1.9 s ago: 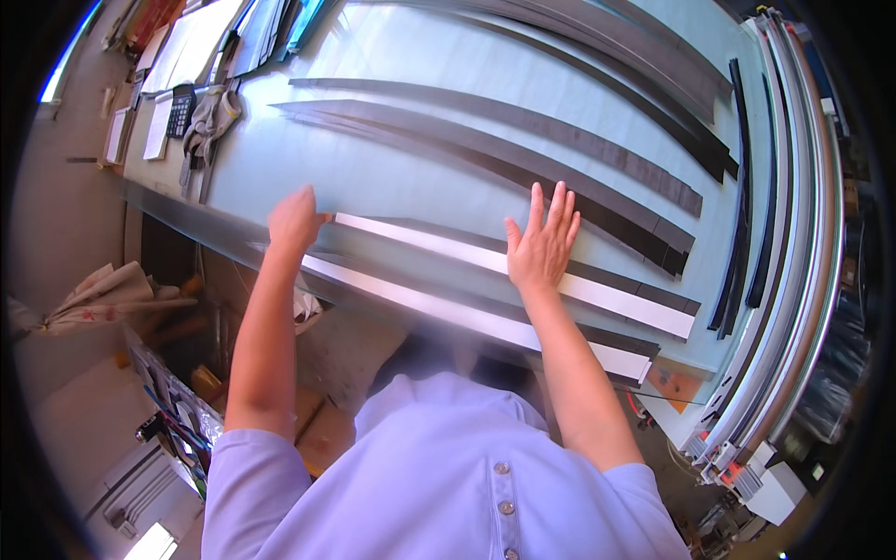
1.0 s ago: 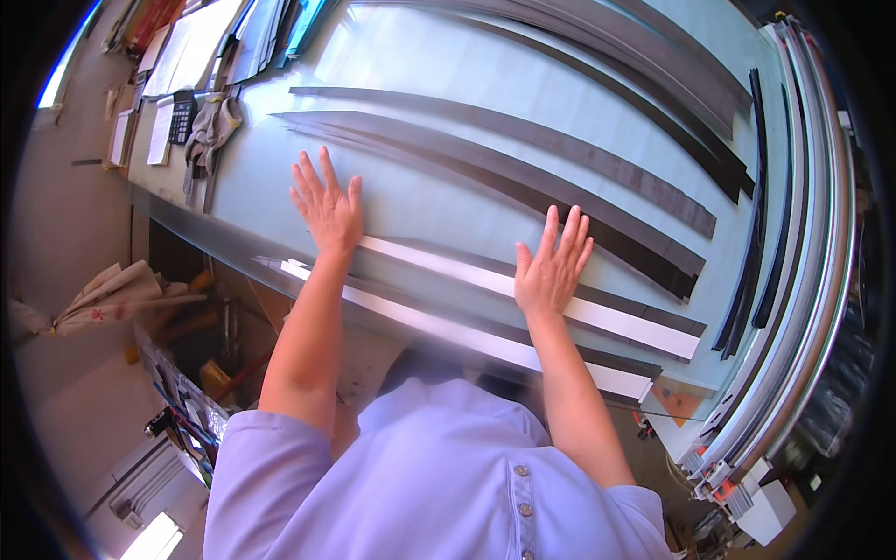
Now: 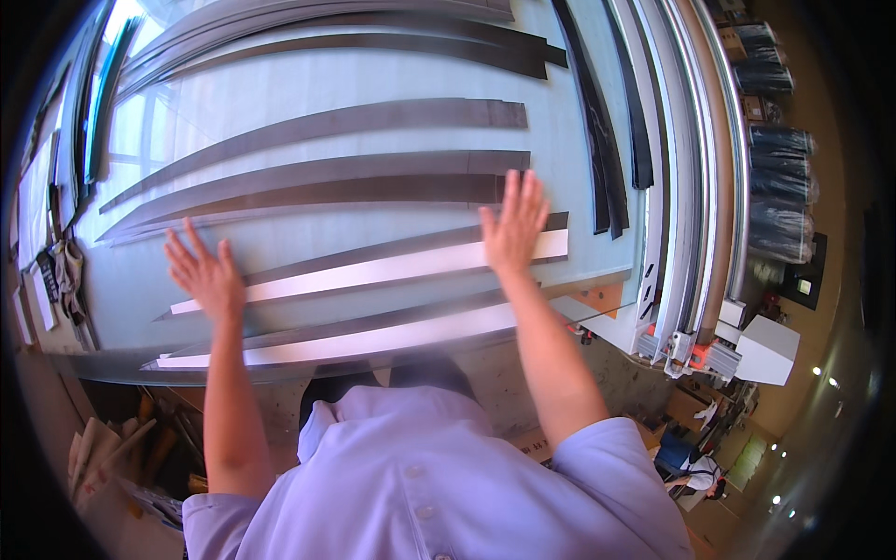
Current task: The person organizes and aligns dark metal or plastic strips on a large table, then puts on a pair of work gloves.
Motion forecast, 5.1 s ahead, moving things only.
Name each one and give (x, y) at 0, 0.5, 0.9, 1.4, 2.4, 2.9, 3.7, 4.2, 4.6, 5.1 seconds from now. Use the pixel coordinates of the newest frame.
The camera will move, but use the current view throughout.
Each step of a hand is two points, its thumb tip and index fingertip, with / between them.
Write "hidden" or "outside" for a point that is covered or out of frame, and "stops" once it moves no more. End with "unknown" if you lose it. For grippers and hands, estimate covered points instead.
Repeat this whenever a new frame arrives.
gray tapered strip with white band: (378, 269) (378, 269) (378, 269) (358, 268) (374, 327) (368, 324) (360, 333) stops
wide gray pointed strip: hidden hidden hidden hidden hidden hidden (342, 175) (340, 211) (337, 254) (337, 254)
left hand: (223, 240)/(187, 219) (168, 261)/(136, 248) (154, 267)/(130, 264) (316, 291)/(302, 244) (291, 364)/(284, 322) (297, 363)/(295, 317) (306, 229)/(296, 183) (281, 253)/(288, 237) (303, 242)/(292, 208) (296, 161)/(279, 132)
right hand: (478, 206)/(514, 171) (546, 207)/(573, 181) (532, 201)/(552, 175) (452, 267)/(438, 226) (511, 308)/(531, 286) (503, 327)/(506, 278) (472, 206)/(471, 187) (509, 248)/(507, 238) (523, 147)/(522, 143) (503, 128)/(504, 120)

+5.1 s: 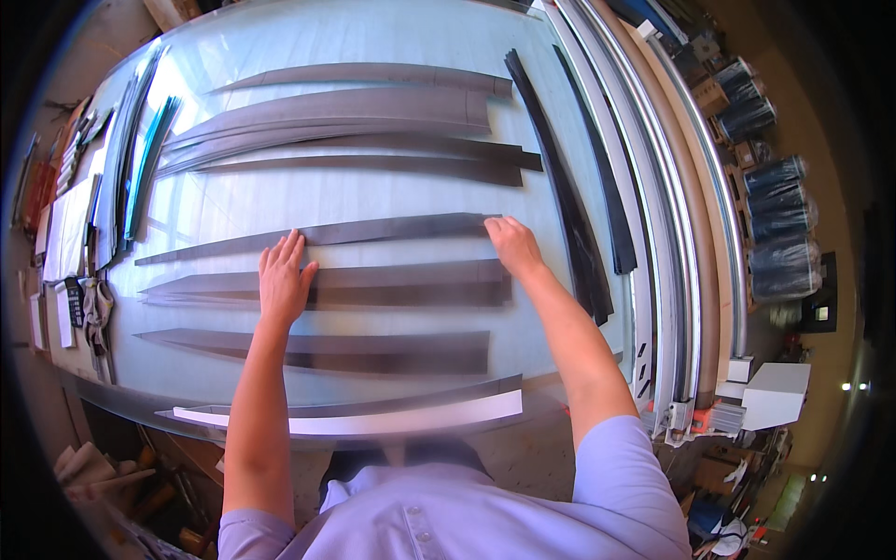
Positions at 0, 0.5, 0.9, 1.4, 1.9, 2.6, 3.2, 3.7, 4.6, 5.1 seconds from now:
narrow silver reflective strip: (336, 232) (362, 237) (326, 360) (333, 361) (338, 358) (329, 355) (320, 348) (321, 348) (357, 361) (365, 355)
left hand: (312, 263)/(299, 236) (264, 236)/(267, 226) (401, 399)/(401, 375) (432, 348)/(419, 348) (433, 343)/(420, 345) (400, 354)/(381, 346) (307, 342)/(292, 344) (309, 343)/(295, 343) (347, 358)/(333, 360) (367, 349)/(356, 354)
right hand: (490, 234)/(491, 226) (512, 239)/(515, 236) (447, 389)/(446, 382) (489, 335)/(480, 316) (484, 346)/(479, 317) (483, 345)/(479, 317) (489, 347)/(485, 317) (490, 346)/(487, 316) (422, 337)/(434, 290) (453, 309)/(467, 272)

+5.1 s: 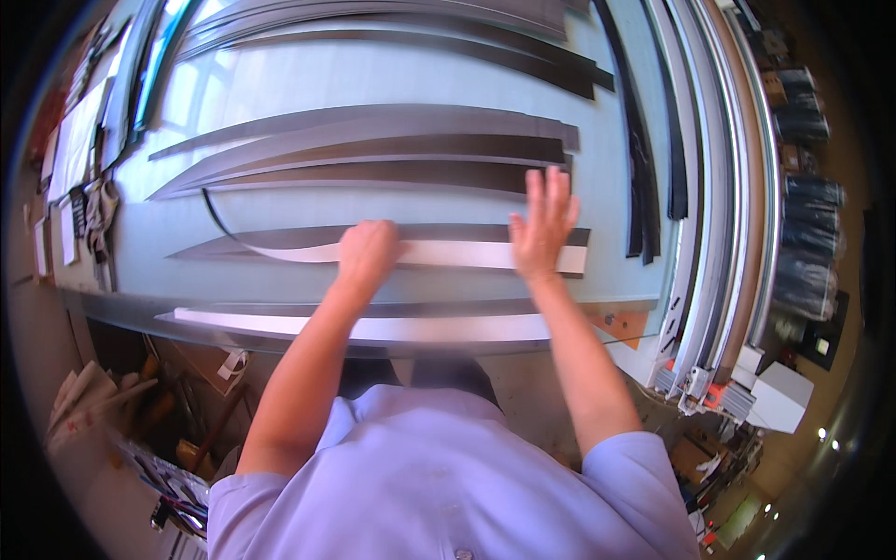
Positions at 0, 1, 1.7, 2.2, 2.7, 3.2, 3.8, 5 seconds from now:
wide gray pointed strip: (406, 234) (406, 234) (406, 234) (406, 234) (406, 234) (406, 234) (391, 222) (388, 304)
narrow silver reflective strip: (399, 252) (319, 247) (344, 245) (323, 251) (323, 251) (323, 251) (382, 245) (390, 328)
left hand: (403, 245)/(389, 250) (221, 249)/(208, 255) (202, 250)/(186, 250) (423, 209)/(394, 164) (235, 198)/(200, 186) (180, 210)/(153, 200) (327, 263)/(315, 208) (318, 330)/(313, 280)
right hand: (507, 213)/(531, 174) (428, 209)/(445, 167) unknown

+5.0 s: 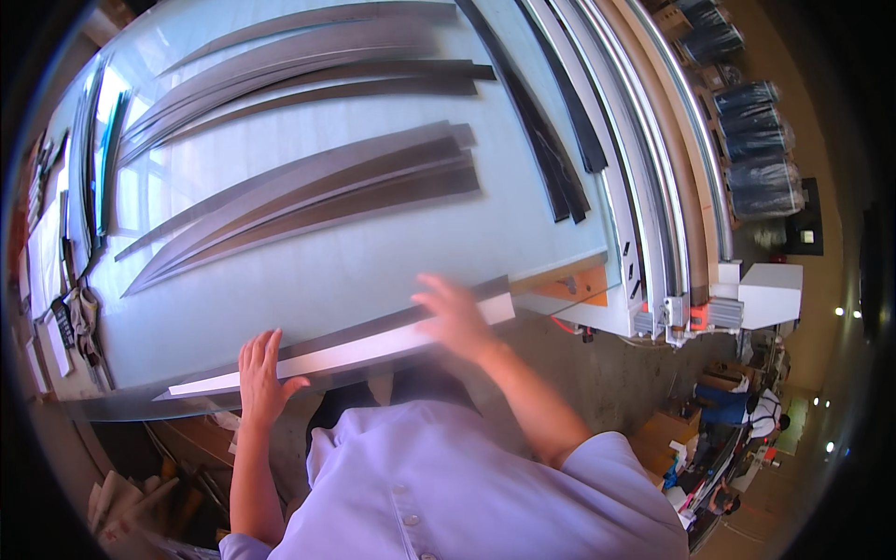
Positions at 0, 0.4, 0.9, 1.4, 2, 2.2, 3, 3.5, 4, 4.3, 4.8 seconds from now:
wide gray pointed strip: (305, 190) (301, 189) (328, 270) (330, 249) stops
narrow silver reflective strip: (297, 169) (297, 169) (297, 169) (314, 184) (312, 166) (310, 166) (310, 179) (364, 163) (332, 201) (301, 219) (321, 275)
left hand: (295, 374)/(276, 329) (264, 233)/(249, 199) (268, 300)/(274, 279) (306, 209)/(296, 179) (309, 187)/(300, 160) (313, 187)/(303, 160) (300, 233)/(276, 200) (318, 215)/(276, 161) (311, 203)/(307, 164) (228, 205)/(227, 175) (216, 262)/(220, 219)
right hand: (419, 325)/(417, 298) (425, 162)/(424, 157) (454, 258)/(450, 248) (457, 177)/(457, 168) (434, 149)/(441, 127) (432, 145)/(438, 130) (451, 122)/(453, 121) (425, 135)/(426, 123) (403, 240)/(397, 227) (475, 241)/(476, 228) (444, 264)/(442, 266)

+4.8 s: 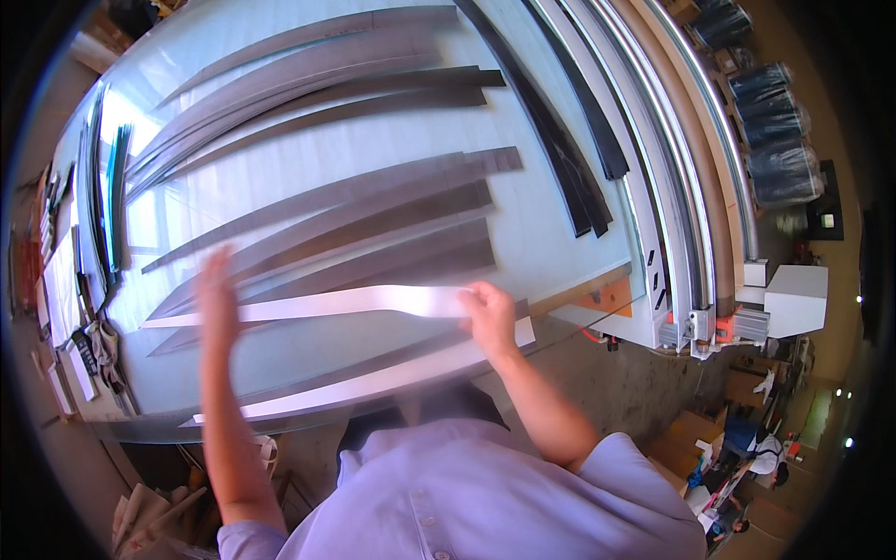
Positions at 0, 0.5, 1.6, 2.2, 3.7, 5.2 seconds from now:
narrow silver reflective strip: (336, 301) (338, 299) (356, 297) (339, 291) (333, 295) (295, 326)
left hand: (228, 298)/(227, 256) (428, 262)/(415, 266) (445, 262)/(431, 262) (283, 305)/(271, 315) (292, 308)/(280, 314) (220, 354)/(212, 357)
right hand: (459, 291)/(457, 292) (493, 238)/(480, 224) (484, 251)/(474, 228) (490, 252)/(479, 226) (383, 245)/(401, 196) (366, 258)/(370, 217)

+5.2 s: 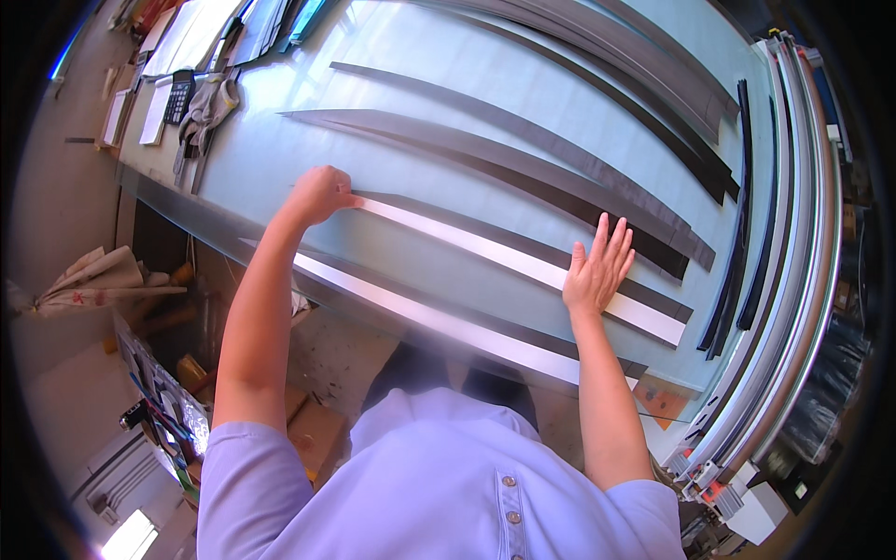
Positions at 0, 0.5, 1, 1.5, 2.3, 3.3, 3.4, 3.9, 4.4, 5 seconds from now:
wide gray pointed strip: (476, 227) (476, 227) (476, 227) (476, 227) (476, 227) (534, 238) (525, 256) (495, 307) (502, 319) (503, 327)
narrow silver reflective strip: (470, 242) (480, 247) (525, 263) (525, 263) (525, 263) (551, 280) (542, 297) (504, 339) (505, 342) (496, 343)
left hand: (357, 204)/(342, 199) (343, 198)/(322, 188) (436, 178)/(427, 149) (475, 183)/(454, 137) (324, 139)/(298, 111) (471, 258)/(502, 207) (456, 265)/(488, 220) (426, 334)/(456, 289) (435, 337)/(460, 289) (488, 198)/(509, 156)
right hand: (576, 240)/(607, 214) (576, 241)/(606, 214) (570, 240)/(603, 212) (572, 242)/(607, 215) (687, 305)/(711, 299) (584, 326)/(607, 283) (572, 344)/(599, 304) (552, 373)/(573, 339) (624, 378)/(639, 362) (661, 266)/(663, 256)

